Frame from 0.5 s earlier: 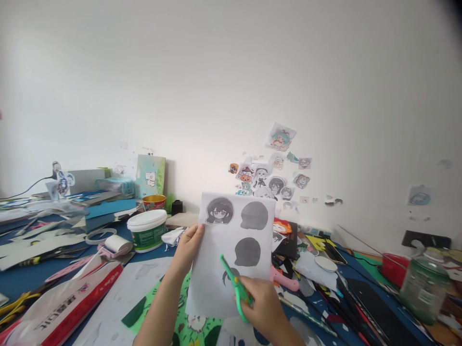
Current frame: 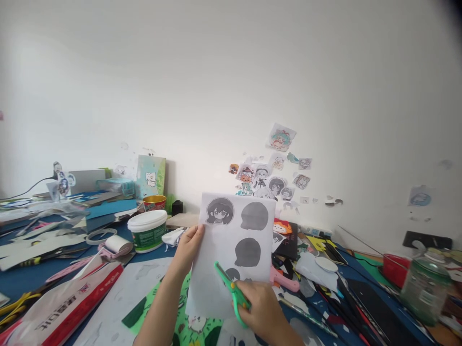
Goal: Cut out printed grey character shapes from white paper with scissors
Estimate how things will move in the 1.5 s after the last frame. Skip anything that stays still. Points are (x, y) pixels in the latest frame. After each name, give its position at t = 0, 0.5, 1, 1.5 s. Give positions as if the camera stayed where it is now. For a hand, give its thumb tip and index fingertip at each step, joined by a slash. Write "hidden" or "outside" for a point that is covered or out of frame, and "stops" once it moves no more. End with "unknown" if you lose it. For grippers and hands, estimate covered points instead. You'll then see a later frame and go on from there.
green scissors: (233, 289) (234, 288) (236, 282) (242, 272)
right hand: (244, 302)/(235, 296) (245, 300)/(236, 291) (246, 294)/(239, 288) (250, 285)/(244, 275)

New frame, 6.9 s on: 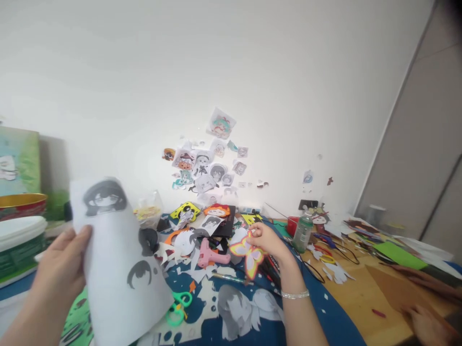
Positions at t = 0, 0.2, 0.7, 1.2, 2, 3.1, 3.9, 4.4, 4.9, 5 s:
white sheet printed with grey character shapes: hidden (140, 267) (142, 274) stops
orange and yellow paper butterfly: (248, 254) (231, 243) (226, 229) (225, 228) (221, 230) (221, 234) (229, 228) (228, 223) (224, 228) (224, 228)
right hand: (249, 241)/(250, 233) (234, 229)/(236, 228) (234, 228)/(236, 227) (230, 234)/(229, 224) (227, 237)/(223, 232) (225, 238)/(229, 232) (233, 233)/(233, 233) (232, 228)/(232, 231) (238, 228)/(236, 227) (238, 228)/(234, 228)

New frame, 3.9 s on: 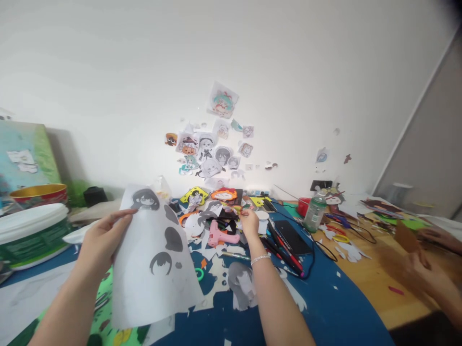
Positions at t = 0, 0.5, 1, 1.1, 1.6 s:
right hand: (240, 214)/(240, 215) (240, 209)/(240, 213) (245, 210)/(243, 209) (244, 209)/(241, 209) (212, 240)/(211, 242)

